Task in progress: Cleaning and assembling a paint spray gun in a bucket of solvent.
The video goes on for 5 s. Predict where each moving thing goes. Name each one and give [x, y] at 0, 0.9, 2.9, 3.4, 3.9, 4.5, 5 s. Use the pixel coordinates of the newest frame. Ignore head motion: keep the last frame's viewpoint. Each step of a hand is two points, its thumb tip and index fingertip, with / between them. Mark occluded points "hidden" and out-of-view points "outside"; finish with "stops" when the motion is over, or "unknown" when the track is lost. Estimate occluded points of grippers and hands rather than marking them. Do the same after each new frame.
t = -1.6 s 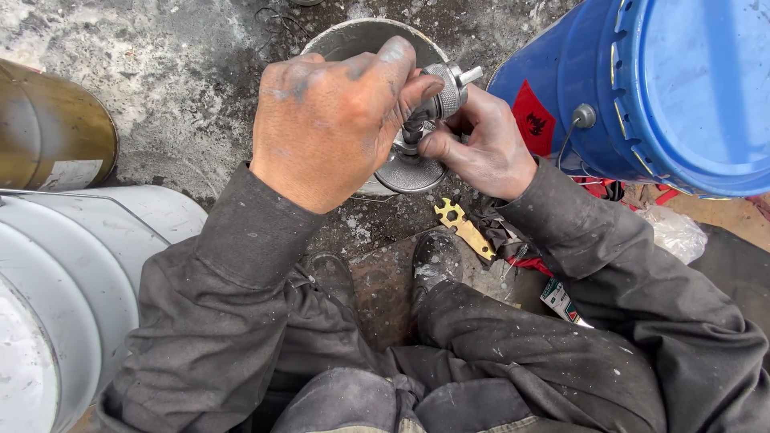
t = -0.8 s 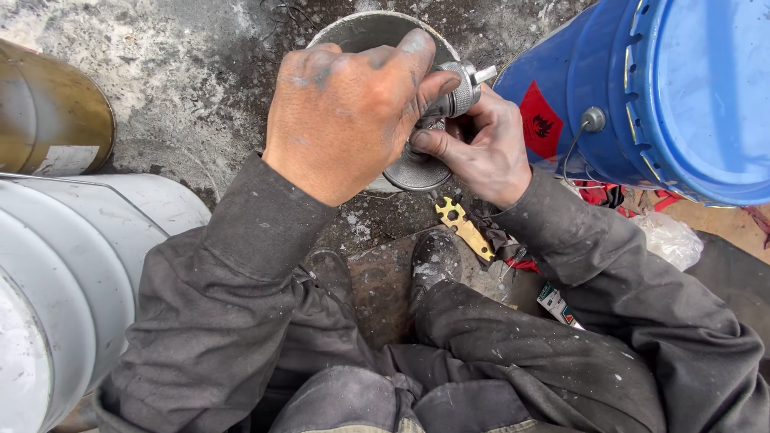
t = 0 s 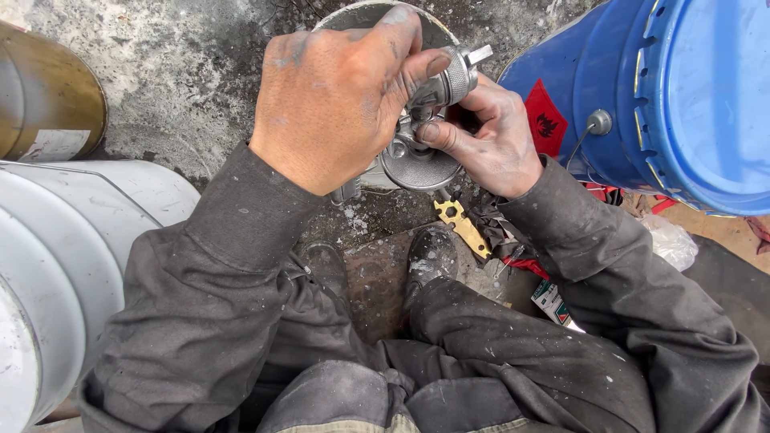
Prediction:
silver paint spray gun: [411, 111] [372, 104] hidden hidden hidden [445, 133] [466, 144]
flat brass multi-wrench: [463, 227] [463, 227] hidden hidden [491, 214] [492, 204] [487, 196]
left hand: [440, 49]/[399, 57] [389, 71]/[362, 31] unknown
right hand: [421, 136]/[420, 107] [532, 175]/[531, 161] [386, 212]/[388, 203] [409, 199]/[412, 193] [493, 227]/[492, 209] [504, 236]/[503, 242] [500, 220]/[504, 225]

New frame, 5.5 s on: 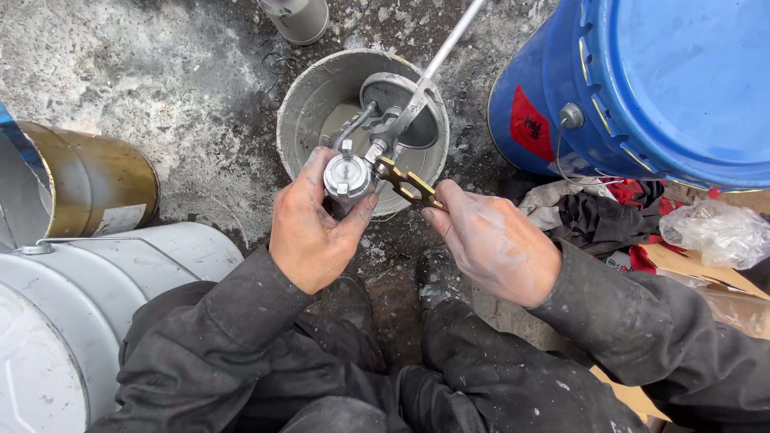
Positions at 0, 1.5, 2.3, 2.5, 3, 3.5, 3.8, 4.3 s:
silver paint spray gun: [367, 153] [371, 157] [369, 142] [371, 139] [358, 127] [363, 138] [368, 146] [360, 133]
flat brass multi-wrench: [423, 195] [437, 191] [447, 171] [433, 166] [433, 180] [421, 186] [425, 193] [432, 178]
left hand: [367, 198]/[356, 165] [363, 197]/[354, 152] [366, 186]/[351, 139] [372, 186]/[352, 141] [338, 185]/[335, 134] [325, 190]/[349, 150] [339, 188]/[359, 159] [334, 182]/[332, 136]
right hand: [430, 214]/[448, 214] [451, 222]/[469, 213] [444, 201]/[445, 199] [433, 194]/[435, 189] [446, 208]/[442, 212] [439, 215]/[442, 208] [438, 219]/[451, 214] [449, 207]/[450, 215]

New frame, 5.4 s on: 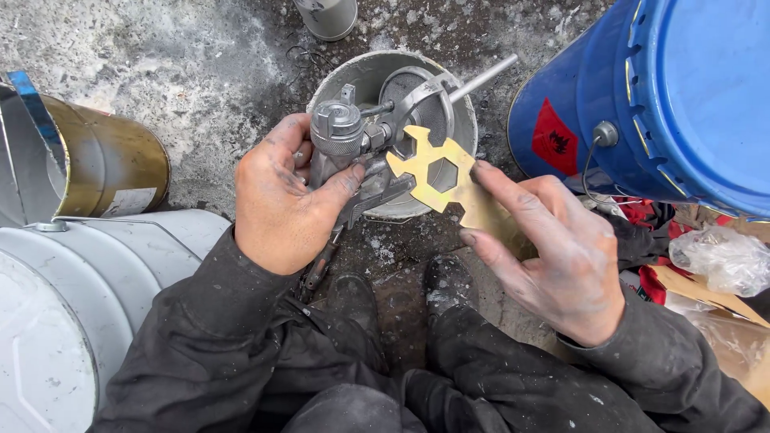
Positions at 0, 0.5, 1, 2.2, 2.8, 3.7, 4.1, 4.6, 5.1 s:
silver paint spray gun: [361, 138] [374, 145] [372, 150] [351, 154] [330, 158] [352, 152] [365, 150] [376, 141] [385, 163]
flat brass multi-wrench: [463, 192] [446, 189] [439, 181] [454, 182] [440, 196] [430, 203] [432, 198] [437, 195] [446, 211]
left hand: [356, 174]/[345, 122] [367, 183]/[356, 131] [372, 183]/[358, 145] [351, 186]/[330, 145] [329, 193]/[312, 138] [349, 179]/[319, 144] [365, 188]/[331, 145] [400, 194]/[355, 121] [362, 218]/[368, 160]
right hand: [478, 227]/[483, 169] [463, 219]/[472, 170] [467, 213]/[463, 165] [502, 224]/[476, 164] [478, 216]/[458, 247] [458, 237]/[464, 268] [457, 231]/[465, 253] [455, 228]/[451, 230] [465, 242]/[478, 262]

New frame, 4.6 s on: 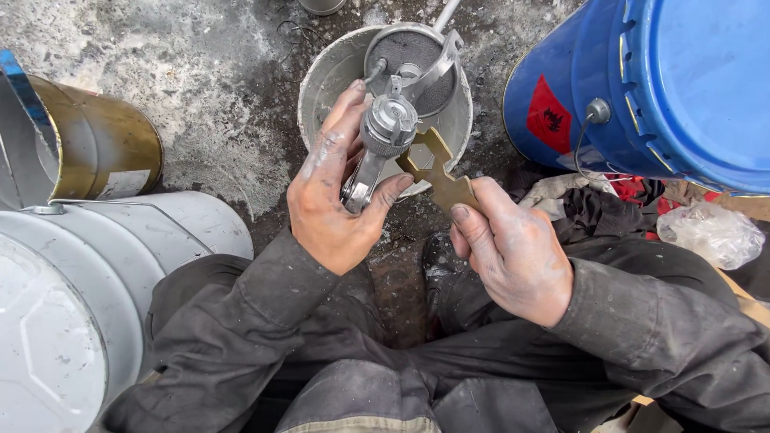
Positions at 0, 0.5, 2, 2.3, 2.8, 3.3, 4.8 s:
silver paint spray gun: [387, 126] [393, 150] [325, 134] [340, 140] [351, 142] [357, 148] [290, 127]
flat brass multi-wrench: [445, 182] [452, 199] [455, 180] [424, 206] [412, 208] [442, 204] [478, 190]
left hand: [410, 181]/[367, 105] [369, 205]/[376, 146] [316, 162]/[298, 129] [329, 167]/[307, 142] [339, 176]/[314, 149] [345, 185]/[327, 147] [267, 117]/[229, 89]
right hand: [462, 215]/[458, 217] [471, 229]/[483, 248] [482, 220]/[476, 216] [449, 241]/[443, 235] [430, 243]/[419, 228] [471, 226]/[454, 232] [463, 230]/[467, 200]

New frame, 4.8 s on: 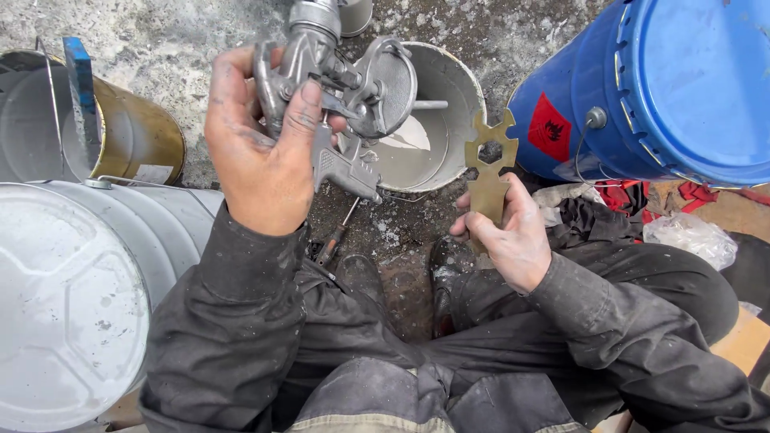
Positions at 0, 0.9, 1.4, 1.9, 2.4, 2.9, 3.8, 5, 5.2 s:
silver paint spray gun: [331, 96] [388, 112] [399, 122] [417, 129] [408, 110] [391, 103] [395, 106] [410, 133] [407, 123]
flat brass multi-wrench: [488, 178] [504, 258] [519, 242] stops
left hand: [312, 85]/[282, 58] [371, 131]/[351, 79] [386, 120]/[364, 71] [413, 150]/[382, 107] [396, 118]/[356, 98] [368, 103]/[327, 76] [387, 131]/[350, 113] [408, 141]/[383, 115] [402, 135]/[377, 110]
right hand: [473, 217]/[477, 189] [511, 265]/[518, 243] [450, 137]/[461, 125] [460, 134]/[472, 124] [474, 138]/[490, 141] [501, 128]/[505, 136] [401, 157]/[444, 119] [459, 133]/[459, 120] [437, 152]/[454, 111]

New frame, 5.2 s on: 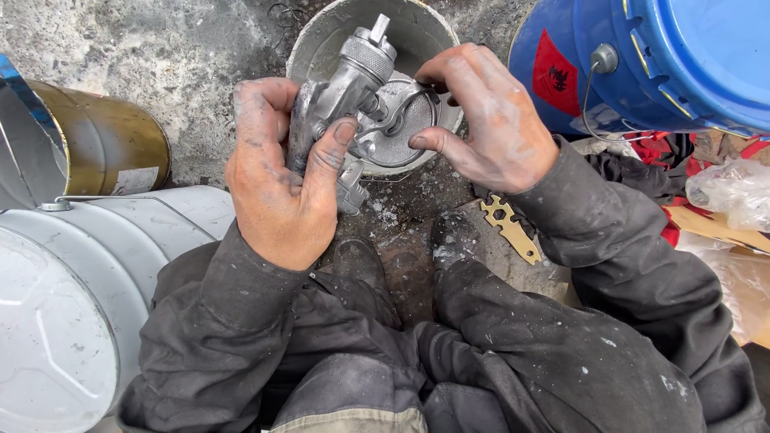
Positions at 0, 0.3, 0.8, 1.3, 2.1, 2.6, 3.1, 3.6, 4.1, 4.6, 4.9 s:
silver paint spray gun: [357, 108] [381, 116] [383, 127] [369, 116] [379, 108] [372, 101] [378, 103] [380, 101] [395, 118] [378, 105] [364, 100]
left hand: [345, 128]/[306, 101] [369, 149]/[335, 116] [371, 148]/[341, 111] [353, 134]/[330, 102] [357, 124]/[333, 97] [360, 121]/[331, 88] [368, 130]/[339, 97] [363, 132]/[341, 93] [380, 147]/[361, 107] [362, 131]/[331, 98] [347, 123]/[313, 94]
right hand: [406, 135]/[420, 81] [407, 127]/[431, 107] [426, 134]/[431, 124] [440, 122]/[427, 108] [392, 179]/[422, 99] [408, 130]/[413, 103] [415, 124]/[412, 108] [418, 122]/[419, 112] [429, 114]/[429, 114] [388, 151]/[409, 97] [381, 160]/[402, 96]

